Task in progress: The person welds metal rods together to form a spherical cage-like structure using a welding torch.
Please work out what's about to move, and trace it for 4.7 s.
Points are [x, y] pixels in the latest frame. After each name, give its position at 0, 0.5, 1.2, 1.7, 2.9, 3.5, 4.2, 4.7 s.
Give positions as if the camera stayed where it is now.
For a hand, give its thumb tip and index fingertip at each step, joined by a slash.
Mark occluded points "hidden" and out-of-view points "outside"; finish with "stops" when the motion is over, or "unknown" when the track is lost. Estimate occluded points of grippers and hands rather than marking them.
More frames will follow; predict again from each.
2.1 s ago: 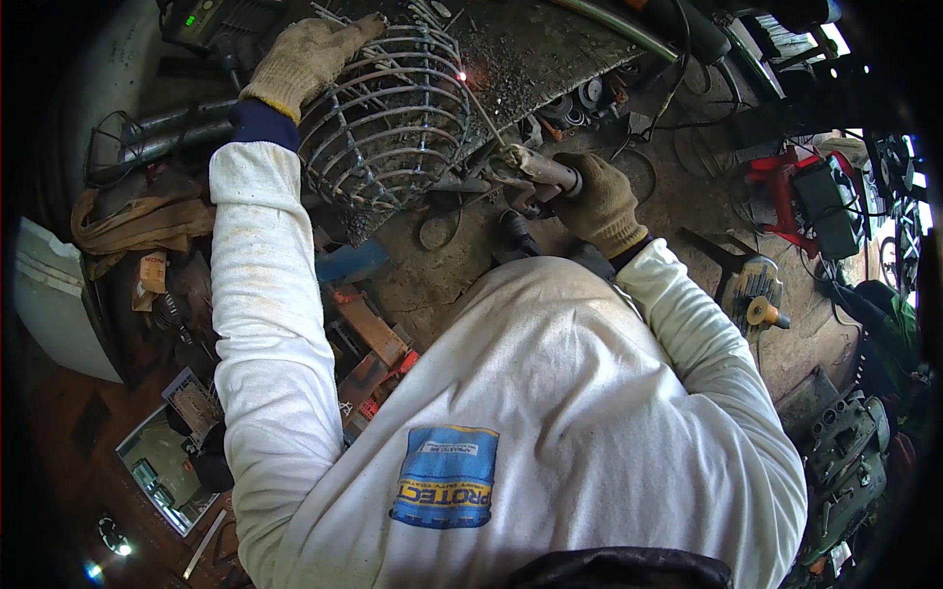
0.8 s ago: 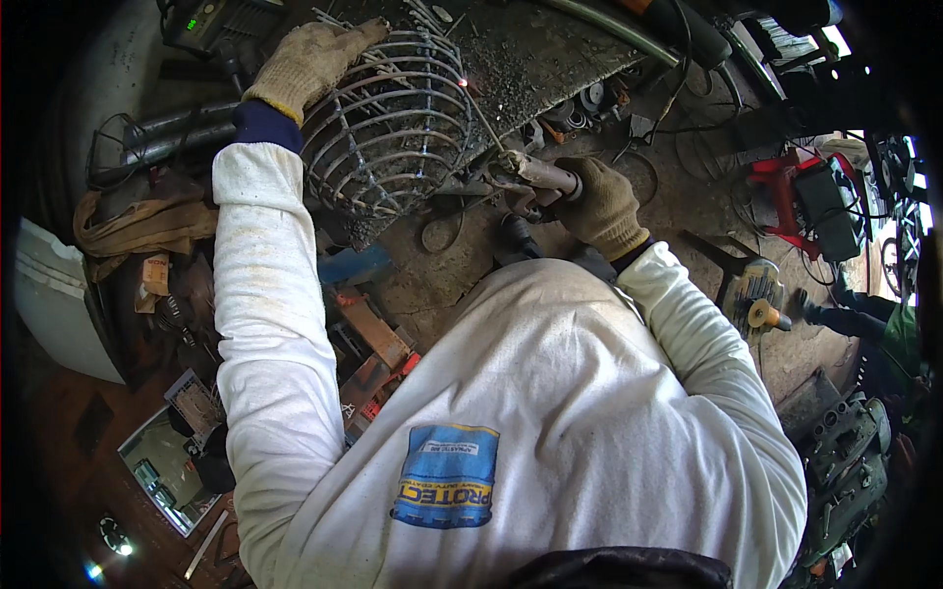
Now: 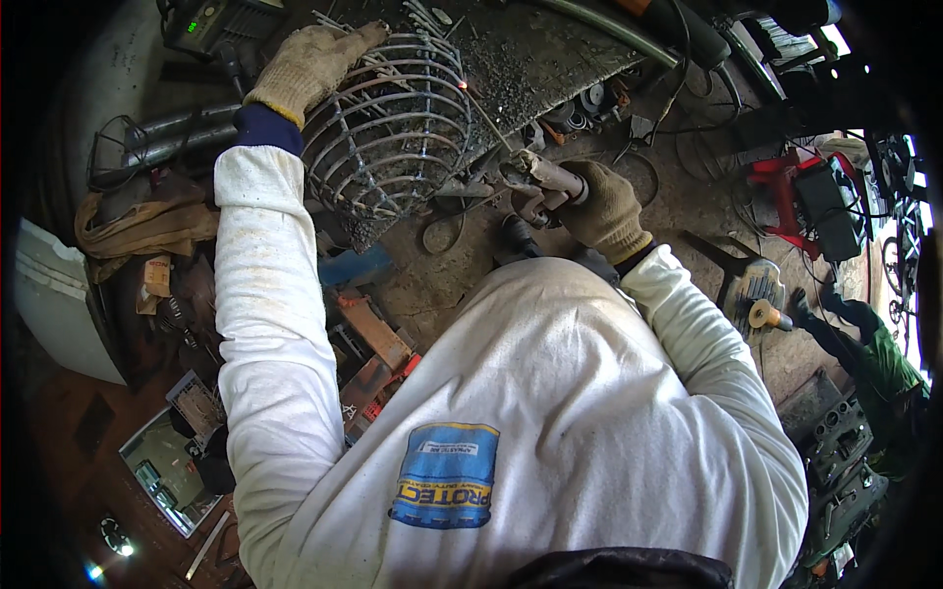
rounded metal rod cage: [387, 133] [390, 131] [379, 138] [363, 160] stops
welding electrode holder with rod: [547, 177] [545, 175] [566, 178] [557, 208] [553, 202] [537, 204] [554, 191] [540, 198]
left hand: [400, 40]/[358, 42] [393, 40]/[353, 49] [343, 68]/[366, 44] [323, 88]/[362, 59] [332, 81]/[367, 55] [330, 78]/[363, 57] [321, 83]/[350, 54] [321, 90]/[361, 61]
right hand: [553, 200]/[562, 167] [546, 196]/[563, 166] [558, 198]/[574, 169] [556, 230]/[564, 196] [543, 219]/[556, 186] [543, 221]/[550, 191] [546, 212]/[561, 182] [542, 219]/[551, 192]

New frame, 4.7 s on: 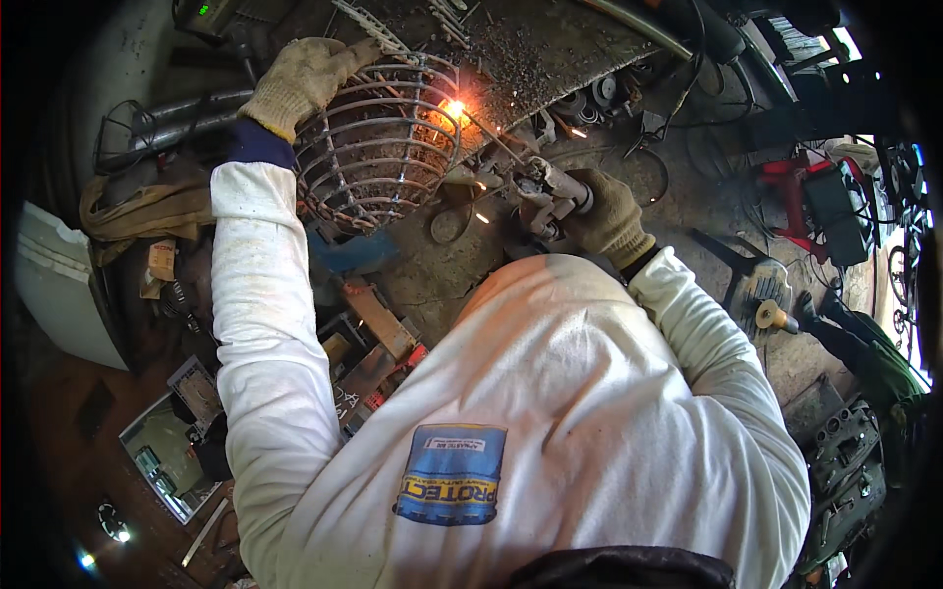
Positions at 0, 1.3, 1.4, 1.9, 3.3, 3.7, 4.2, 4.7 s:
rounded metal rod cage: [377, 143] [374, 120] [369, 118] [355, 116] [361, 116] [363, 116] [366, 122] [370, 137]
welding electrode holder with rod: [551, 186] [577, 180] [577, 181] [585, 185] [552, 174] [554, 173] stops
left hand: [333, 73]/[373, 46] [323, 59]/[332, 53] [308, 49]/[305, 57] [270, 64]/[274, 74] [280, 76]/[276, 77] [284, 73]/[279, 74] [299, 57]/[291, 71] [334, 64]/[336, 59]
right hand: [552, 206]/[562, 180] [567, 203]/[578, 171] [568, 202]/[581, 169] [571, 207]/[578, 165] [550, 191]/[558, 153] [553, 191]/[558, 152] [563, 197]/[567, 158] [560, 200]/[568, 163]

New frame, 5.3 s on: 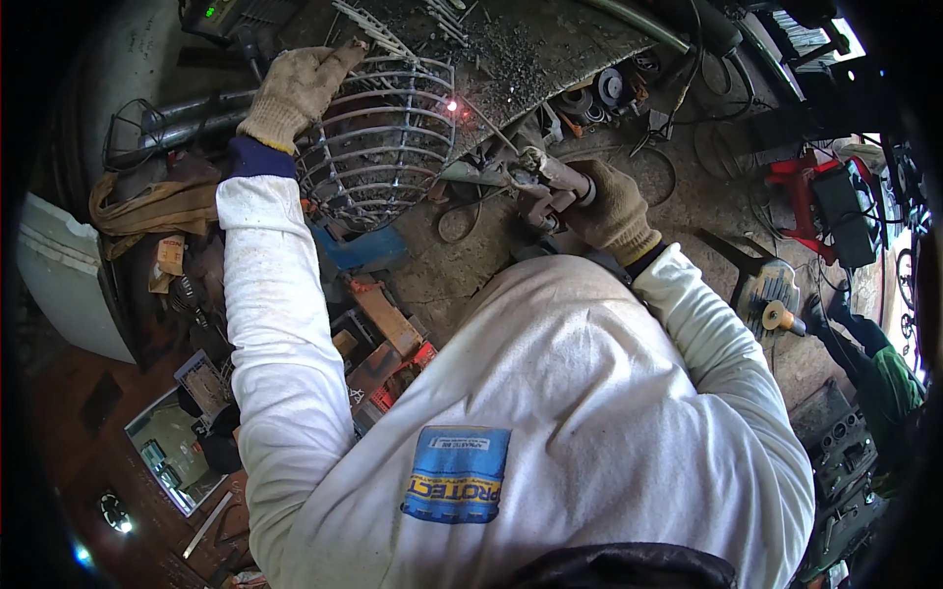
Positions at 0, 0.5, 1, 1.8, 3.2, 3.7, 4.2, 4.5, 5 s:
left hand: [349, 70]/[356, 45] [323, 75]/[359, 47] [345, 64]/[371, 43] [330, 74]/[361, 41] [370, 47]/[356, 56] [358, 68]/[382, 52] [347, 70]/[371, 45] [348, 68]/[380, 40] [359, 67]/[368, 54]

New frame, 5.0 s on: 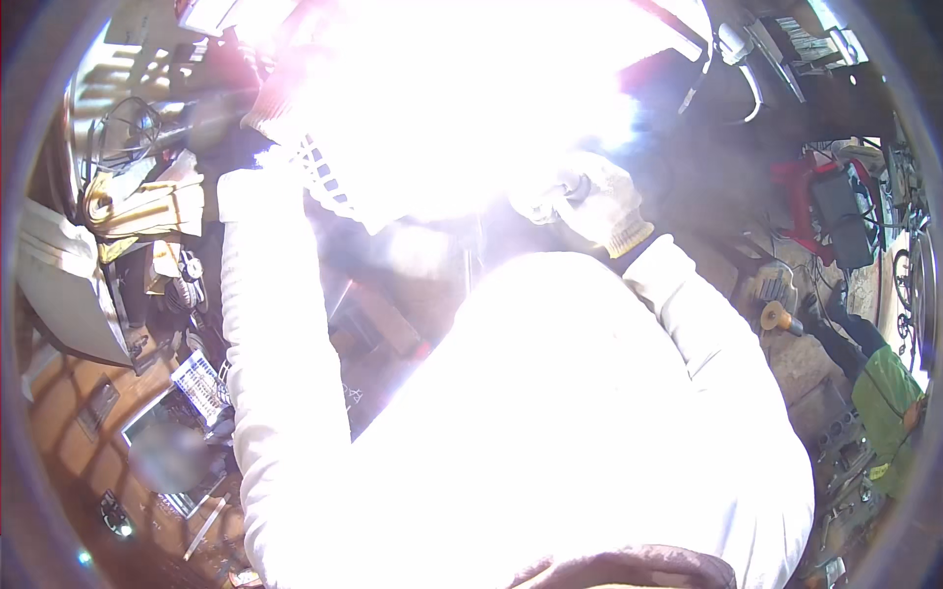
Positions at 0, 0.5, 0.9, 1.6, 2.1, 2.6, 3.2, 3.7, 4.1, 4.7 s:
welding electrode holder with rod: [554, 186] [556, 175] [547, 171] [562, 168] [554, 164] [557, 169] [549, 173] [545, 170] [560, 176] [544, 169]

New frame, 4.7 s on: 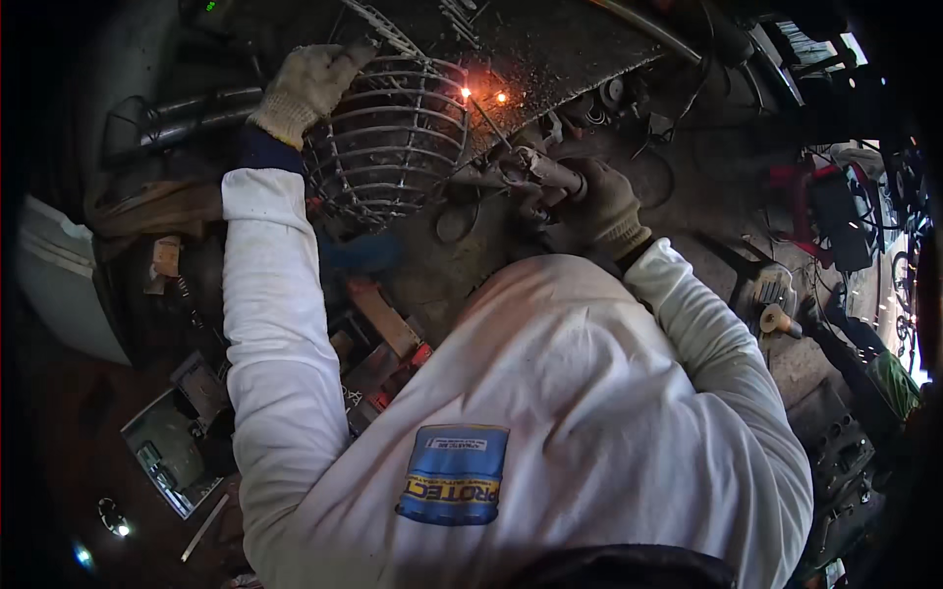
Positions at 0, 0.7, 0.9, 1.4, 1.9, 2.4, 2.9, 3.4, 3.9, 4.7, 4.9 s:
welding electrode holder with rod: [542, 172] [542, 174] [561, 170] [569, 158] [563, 149] [581, 141] [571, 155] [564, 152] [584, 144] [564, 158] [564, 158]

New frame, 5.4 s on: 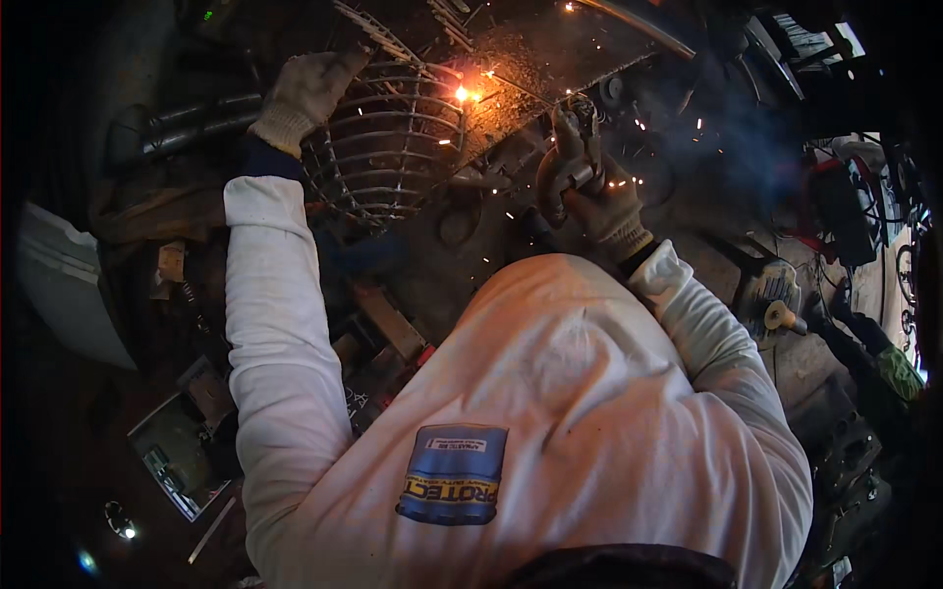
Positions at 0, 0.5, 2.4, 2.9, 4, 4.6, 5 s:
rounded metal rod cage: [383, 143] [385, 130] [379, 126] [381, 125] [380, 107] [382, 113] [382, 126]
welding electrode holder with rod: [576, 147] [585, 156] [580, 147] [568, 145] [612, 120] [649, 132] [663, 135]
left hand: [345, 71]/[360, 46] [346, 67]/[372, 44] [328, 78]/[361, 47] [329, 75]/[351, 37] [336, 54]/[361, 26] [271, 68]/[293, 73] [265, 82]/[295, 93]
right hand: [567, 191]/[567, 157] [577, 203]/[581, 161] [568, 181]/[576, 147] [559, 191]/[563, 151] [582, 169]/[594, 133] [627, 177]/[637, 154] [642, 181]/[649, 159]

